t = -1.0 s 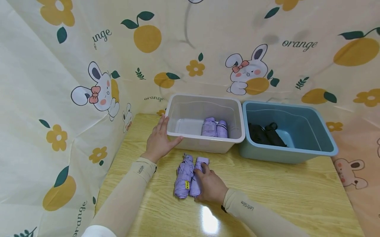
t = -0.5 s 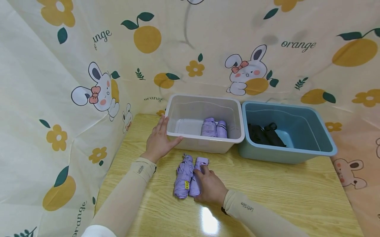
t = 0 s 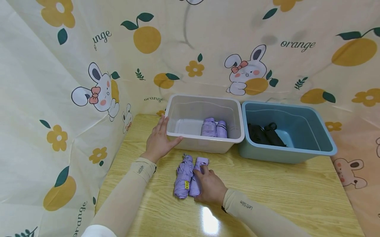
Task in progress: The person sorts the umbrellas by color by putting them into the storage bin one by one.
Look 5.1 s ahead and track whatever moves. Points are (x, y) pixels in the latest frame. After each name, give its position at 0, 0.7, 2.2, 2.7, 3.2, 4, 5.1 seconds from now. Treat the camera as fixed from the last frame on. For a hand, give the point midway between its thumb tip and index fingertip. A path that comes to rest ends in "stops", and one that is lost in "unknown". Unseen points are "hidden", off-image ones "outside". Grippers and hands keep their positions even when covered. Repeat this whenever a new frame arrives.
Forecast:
neatly rolled purple umbrella: (198, 177) (198, 177) (198, 177) (199, 177) (201, 177) (216, 181) (235, 170)
right hand: (198, 184) (198, 184) (198, 184) (199, 184) (200, 185) (215, 191) (234, 179)

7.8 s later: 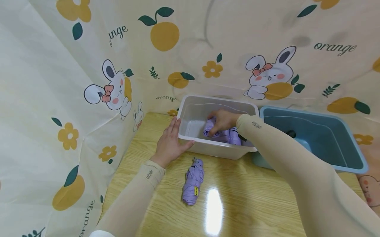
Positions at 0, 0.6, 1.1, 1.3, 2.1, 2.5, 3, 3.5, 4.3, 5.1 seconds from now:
right hand: (212, 127) (212, 131) (213, 136) (214, 137) (221, 134) (232, 135) (246, 173) (249, 198) (231, 202) (207, 189)

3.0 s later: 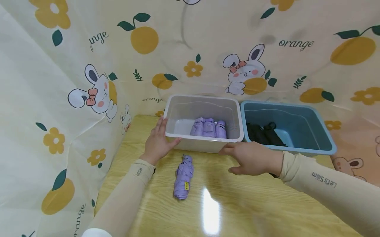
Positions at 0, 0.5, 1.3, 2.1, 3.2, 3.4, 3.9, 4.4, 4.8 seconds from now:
right hand: (227, 162) (231, 185) (216, 191) (194, 182) (181, 184) stops

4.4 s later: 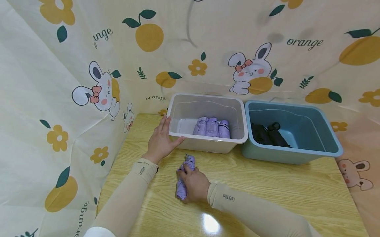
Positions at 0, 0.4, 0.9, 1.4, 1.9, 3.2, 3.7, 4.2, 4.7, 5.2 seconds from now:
purple umbrella with yellow tag: (185, 178) (186, 178) (186, 178) (186, 178) (186, 178) (210, 184) (221, 169) (216, 159) (205, 127) (193, 117)
right hand: (184, 185) (184, 185) (184, 186) (185, 186) (185, 186) (210, 193) (222, 177) (218, 164) (206, 131) (196, 118)

